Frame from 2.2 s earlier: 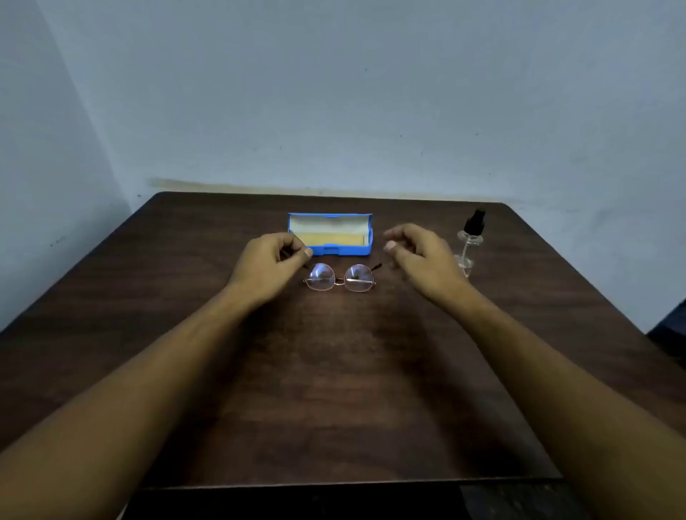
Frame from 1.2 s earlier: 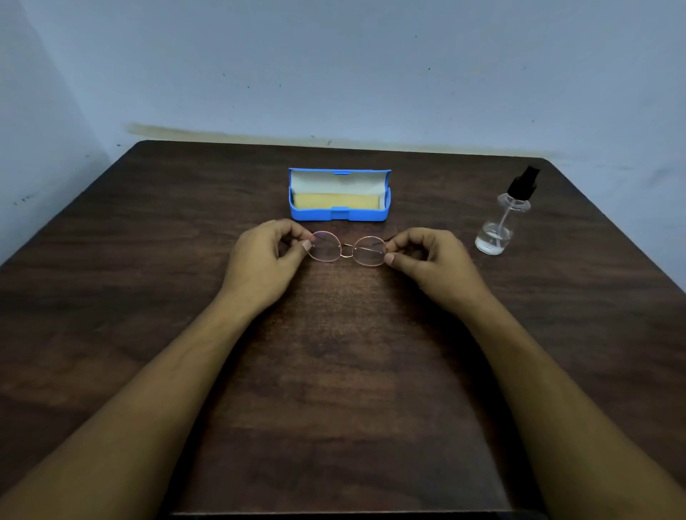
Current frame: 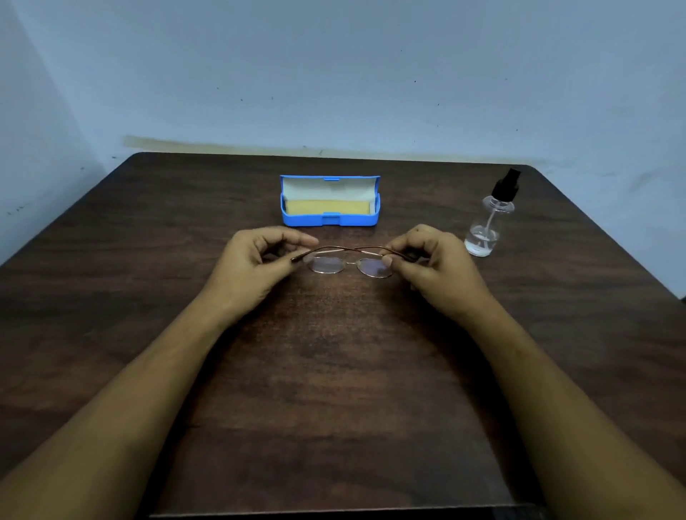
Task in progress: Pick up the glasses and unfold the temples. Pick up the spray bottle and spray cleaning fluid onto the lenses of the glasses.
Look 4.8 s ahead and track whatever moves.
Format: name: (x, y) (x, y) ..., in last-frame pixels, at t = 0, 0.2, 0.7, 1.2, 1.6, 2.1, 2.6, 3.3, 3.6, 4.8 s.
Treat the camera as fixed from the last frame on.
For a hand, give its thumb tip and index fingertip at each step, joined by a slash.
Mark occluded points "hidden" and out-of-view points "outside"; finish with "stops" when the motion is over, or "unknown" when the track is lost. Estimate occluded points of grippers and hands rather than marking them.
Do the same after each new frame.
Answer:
wire-rimmed glasses: (349, 263) (348, 266) (346, 260) (347, 253) (349, 252) (358, 248) (352, 253) (358, 268) (350, 265) (340, 267)
clear spray bottle with black nozzle: (492, 215) (492, 215) (492, 215) (492, 215) (492, 215) (492, 215) (492, 215) (493, 215) (456, 220) (413, 277)
left hand: (309, 255)/(317, 243) (315, 267)/(318, 257) (304, 242)/(304, 232) (302, 242)/(302, 235) (303, 241)/(306, 239) (308, 231)/(315, 235) (301, 238)/(306, 238) (311, 248)/(315, 248) (304, 244)/(309, 246) (297, 254)/(304, 250)
right hand: (386, 261)/(383, 255) (384, 260)/(380, 253) (383, 255)/(380, 254) (395, 243)/(395, 241) (395, 242)/(393, 236) (406, 231)/(407, 224) (487, 195)/(487, 212) (477, 213)/(495, 191) (443, 207)/(449, 182) (396, 254)/(401, 210)

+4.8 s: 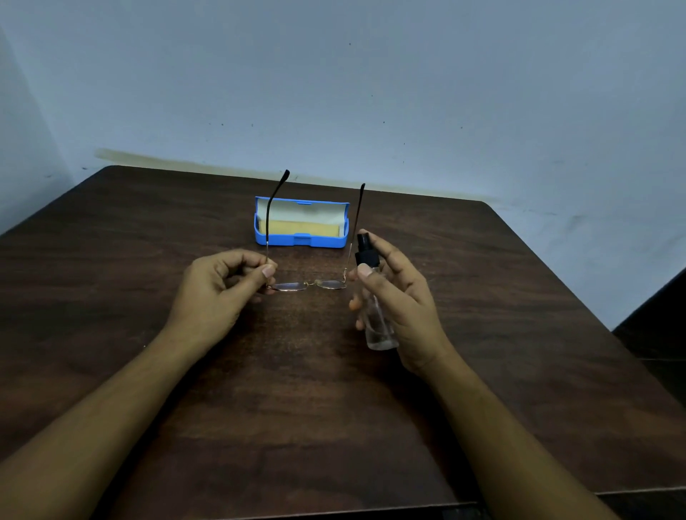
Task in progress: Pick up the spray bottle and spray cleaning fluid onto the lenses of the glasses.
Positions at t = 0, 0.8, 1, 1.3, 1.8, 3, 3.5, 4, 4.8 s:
wire-rimmed glasses: (309, 283) (311, 282) (312, 282) (311, 282) (311, 281) (305, 266) (307, 262) (304, 259) (308, 263)
clear spray bottle with black nozzle: (374, 293) (379, 301) (379, 300) (383, 297) (385, 296) (361, 295) (344, 296) (342, 295) (338, 293)
left hand: (268, 269)/(275, 265) (268, 268)/(276, 263) (268, 268)/(276, 262) (268, 269)/(276, 263) (269, 268)/(276, 263) (271, 266)/(275, 259) (267, 259)/(269, 254) (265, 258)/(266, 251) (268, 261)/(270, 257)
right hand: (359, 271)/(365, 233) (367, 263)/(372, 240) (366, 262)/(369, 236) (382, 254)/(378, 236) (388, 252)/(382, 235) (342, 273)/(337, 236) (330, 301)/(310, 249) (328, 299)/(307, 253) (332, 289)/(313, 241)

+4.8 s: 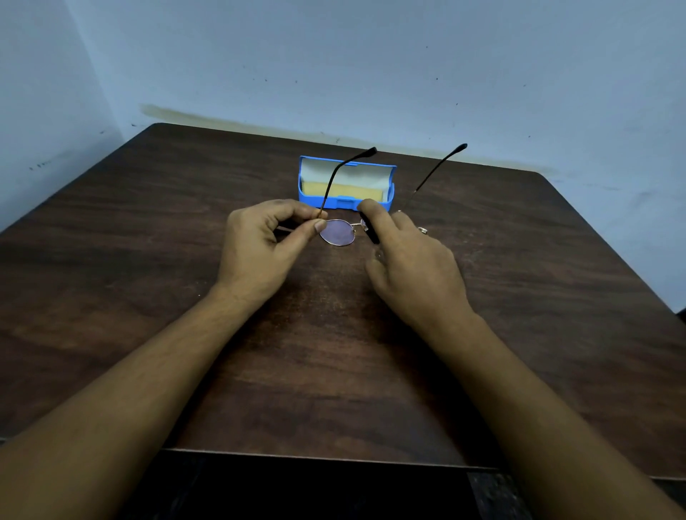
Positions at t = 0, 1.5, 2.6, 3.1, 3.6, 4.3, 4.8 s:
wire-rimmed glasses: (358, 224) (356, 218) (355, 198) (354, 197) (355, 197) (358, 209) (342, 210)
clear spray bottle with black nozzle: (386, 257) (416, 252) (396, 252) (406, 249) (440, 230) (490, 212) (482, 211)
left hand: (318, 220)/(319, 216) (314, 215)/(313, 207) (315, 222)/(319, 220) (314, 221)/(319, 219) (312, 222)/(316, 218) (316, 211)/(319, 205) (302, 211)/(304, 204)
right hand: (381, 252)/(364, 202) (401, 247)/(402, 193) (376, 250)/(384, 191) (386, 244)/(397, 186) (422, 221)/(442, 168) (473, 201)/(499, 178) (455, 205)/(507, 168)

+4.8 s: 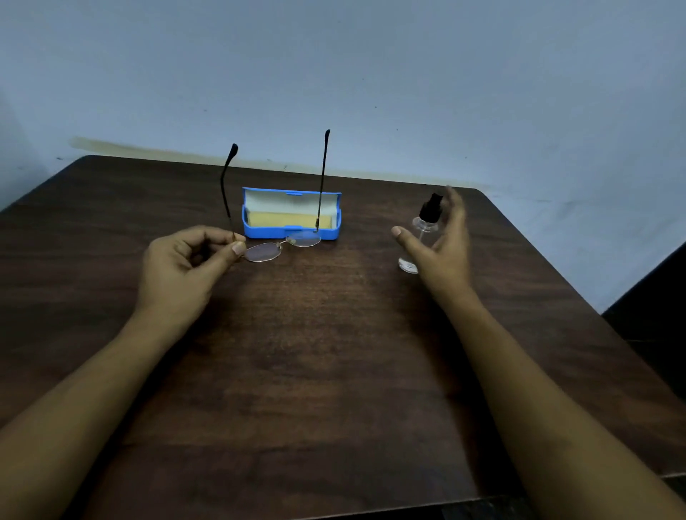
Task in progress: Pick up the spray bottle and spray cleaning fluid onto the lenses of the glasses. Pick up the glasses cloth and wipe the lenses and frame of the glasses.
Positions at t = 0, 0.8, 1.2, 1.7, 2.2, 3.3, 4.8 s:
wire-rimmed glasses: (283, 242) (232, 231) (236, 233) (240, 234) (245, 237) (281, 260) (313, 262)
yellow cleaning cloth: (290, 221) (290, 221) (290, 221) (286, 219) (311, 204) (352, 241) (292, 250)
left hand: (240, 246)/(241, 239) (184, 222)/(185, 212) (188, 224)/(187, 215) (191, 225)/(192, 216) (195, 226)/(196, 216) (231, 243)/(236, 233) (273, 226)/(275, 217)
right hand: (396, 230)/(441, 192) (296, 209)/(301, 223) (299, 221)/(308, 233) (299, 212)/(301, 223) (323, 181)/(313, 178) (354, 226)/(355, 213) (301, 239)/(299, 227)

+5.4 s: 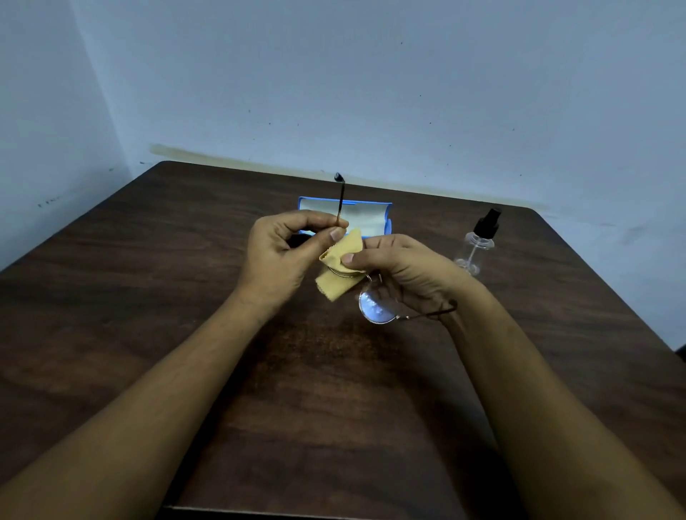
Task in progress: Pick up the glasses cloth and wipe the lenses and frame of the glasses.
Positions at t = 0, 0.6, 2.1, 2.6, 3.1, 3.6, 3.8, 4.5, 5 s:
wire-rimmed glasses: (367, 281) (360, 290) (358, 294) (367, 287) (365, 285) (356, 291) (360, 284) (363, 292) (362, 296)
yellow cleaning cloth: (342, 264) (344, 268) (336, 276) (334, 266) (338, 267) (336, 271) (338, 263) (346, 265) (344, 263)
left hand: (337, 232)/(341, 222) (336, 244)/(340, 239) (342, 248)/(342, 240) (343, 246)/(342, 237) (339, 243)/(341, 236) (337, 243)/(339, 235) (333, 239)/(334, 232) (339, 248)/(341, 239) (342, 251)/(342, 240)
right hand: (345, 264)/(334, 266) (345, 277)/(337, 263) (340, 270)/(338, 251) (339, 261)/(336, 254) (340, 266)/(332, 256) (342, 263)/(338, 255) (348, 242)/(334, 256) (339, 272)/(335, 265) (341, 273)/(333, 256)

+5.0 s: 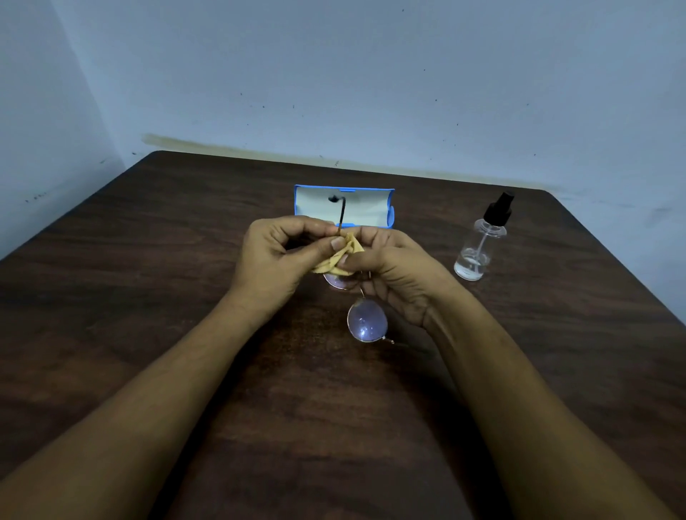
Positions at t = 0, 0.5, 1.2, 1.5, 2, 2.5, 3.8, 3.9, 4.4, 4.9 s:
wire-rimmed glasses: (361, 293) (354, 290) (360, 286) (354, 288) (358, 289) (335, 269) (357, 281) (360, 274) (365, 255) (339, 262)
yellow cleaning cloth: (341, 257) (334, 267) (339, 260) (336, 263) (338, 261) (345, 251) (339, 260) (343, 255) (361, 226) (336, 234)
left hand: (338, 244)/(338, 233) (337, 240)/(336, 229) (334, 234)/(333, 225) (336, 235)/(336, 225) (339, 238)/(340, 230) (310, 221)/(308, 211) (330, 233)/(332, 220) (334, 234)/(336, 214) (350, 253)/(350, 258) (349, 263)/(349, 260)
right hand: (338, 268)/(330, 250) (334, 277)/(324, 254) (334, 260)/(326, 258) (336, 278)/(329, 258) (338, 267)/(327, 249) (355, 247)/(350, 244) (346, 261)/(339, 255) (352, 254)/(344, 249) (366, 230)/(362, 227) (344, 244)/(346, 235)

